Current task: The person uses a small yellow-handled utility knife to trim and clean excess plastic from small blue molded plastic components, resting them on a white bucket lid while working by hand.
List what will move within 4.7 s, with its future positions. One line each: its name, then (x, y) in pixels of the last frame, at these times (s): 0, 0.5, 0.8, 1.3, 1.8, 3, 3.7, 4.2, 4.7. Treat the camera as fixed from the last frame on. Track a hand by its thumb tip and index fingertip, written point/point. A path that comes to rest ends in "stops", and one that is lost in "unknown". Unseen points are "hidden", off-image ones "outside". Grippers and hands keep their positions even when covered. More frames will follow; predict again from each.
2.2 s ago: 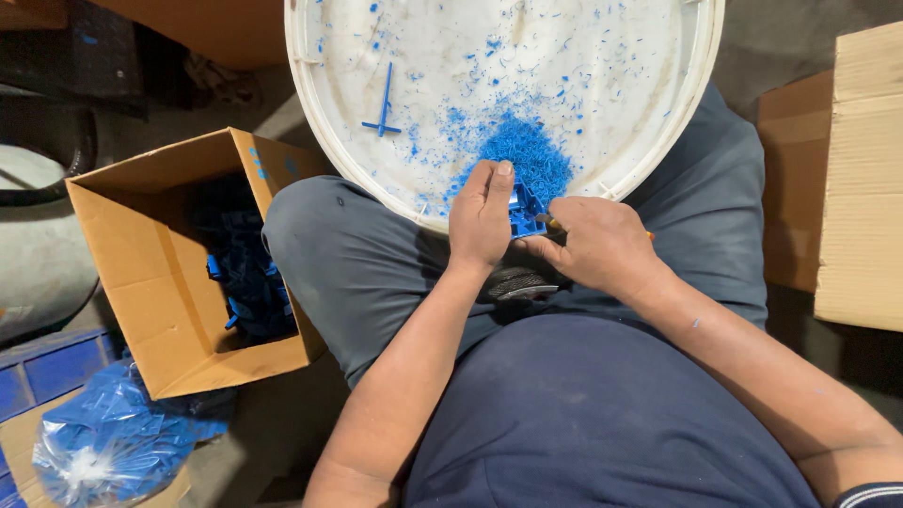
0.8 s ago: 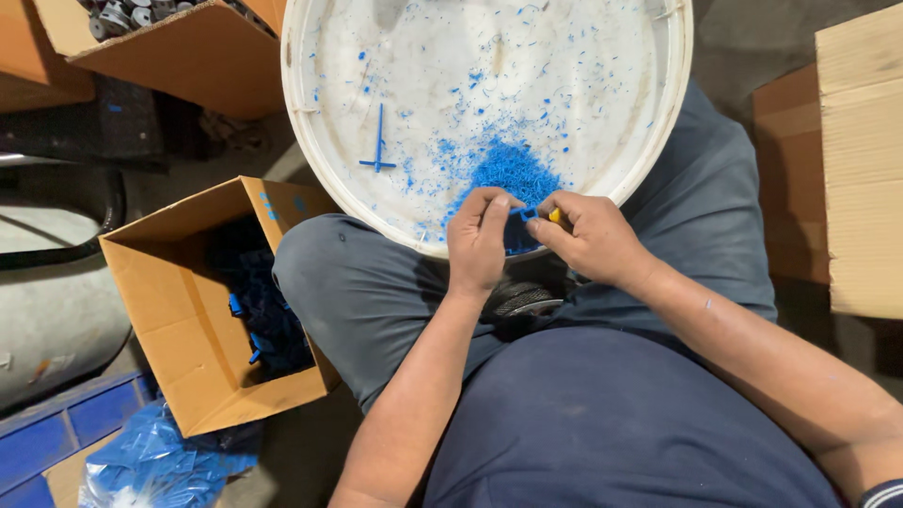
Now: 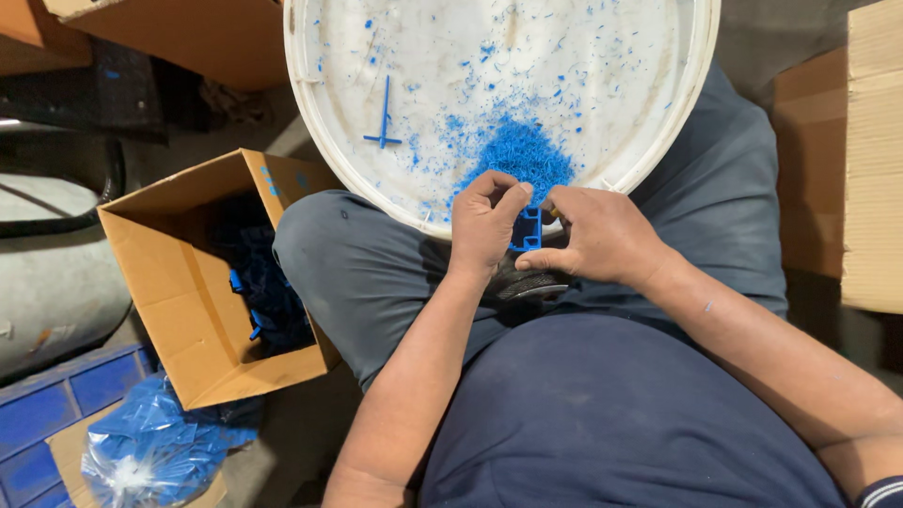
small blue molded plastic component: (525, 227) (522, 230) (523, 230) (524, 216) (525, 214) (530, 216) (529, 211) (530, 206) (522, 203)
yellow-handled utility knife: (555, 213) (551, 225) (550, 234) (552, 234) (569, 204) (561, 225) (561, 224) (559, 221) (558, 208)
left hand: (526, 188)/(522, 194) (526, 189)/(519, 196) (522, 189)/(517, 196) (517, 177)/(513, 185) (506, 173)/(517, 189) (515, 177)/(516, 207) (511, 176)/(520, 198) (512, 174)/(517, 199) (512, 194)/(505, 186)
right hand: (522, 269)/(555, 222) (517, 263)/(562, 240) (516, 261)/(562, 245) (523, 245)/(565, 243) (529, 236)/(561, 211) (532, 239)/(564, 241) (527, 235)/(560, 212) (527, 231)/(561, 232) (526, 230)/(551, 218)

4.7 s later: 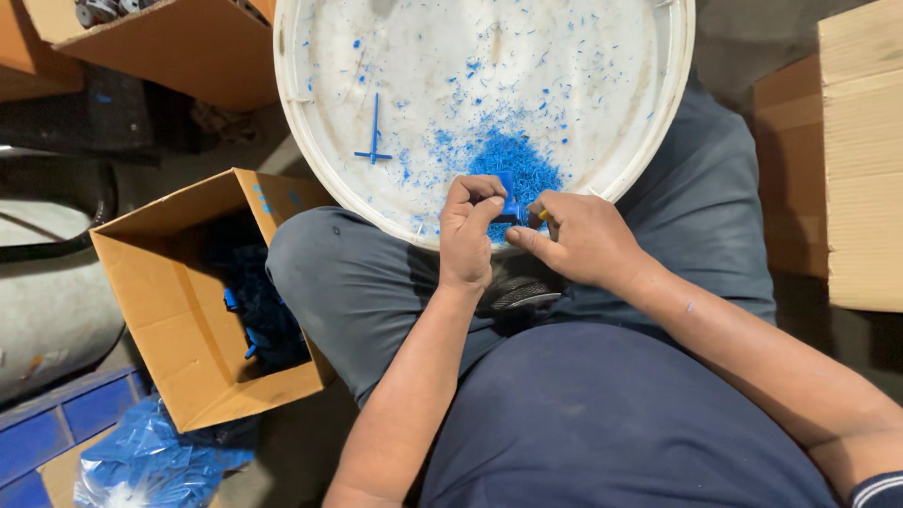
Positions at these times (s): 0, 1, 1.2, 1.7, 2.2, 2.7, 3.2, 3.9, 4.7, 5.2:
small blue molded plastic component: (508, 212) (508, 215) (509, 218) (517, 225) (515, 229) (515, 231) (515, 229) stops
left hand: (498, 203)/(491, 196) (500, 194)/(499, 191) (498, 184)/(507, 202) (508, 188)/(515, 208) (510, 189)/(515, 210) (511, 188)/(513, 211) (511, 187)/(513, 212) (508, 185)/(514, 207) stops
right hand: (513, 239)/(537, 225) (515, 236)/(542, 225) (515, 245)/(542, 219) (509, 266)/(544, 228) (508, 270)/(545, 227) (506, 273)/(541, 225) (507, 266)/(545, 233) stops

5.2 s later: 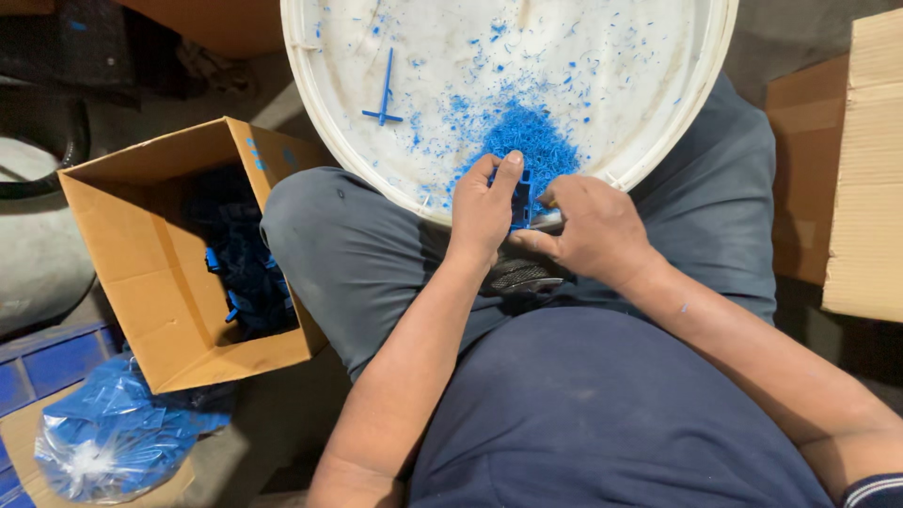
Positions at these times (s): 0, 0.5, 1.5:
yellow-handled utility knife: (552, 205) (550, 204) (558, 224)
right hand: (517, 240)/(553, 204) (515, 248)/(552, 206) (510, 245)/(557, 227)

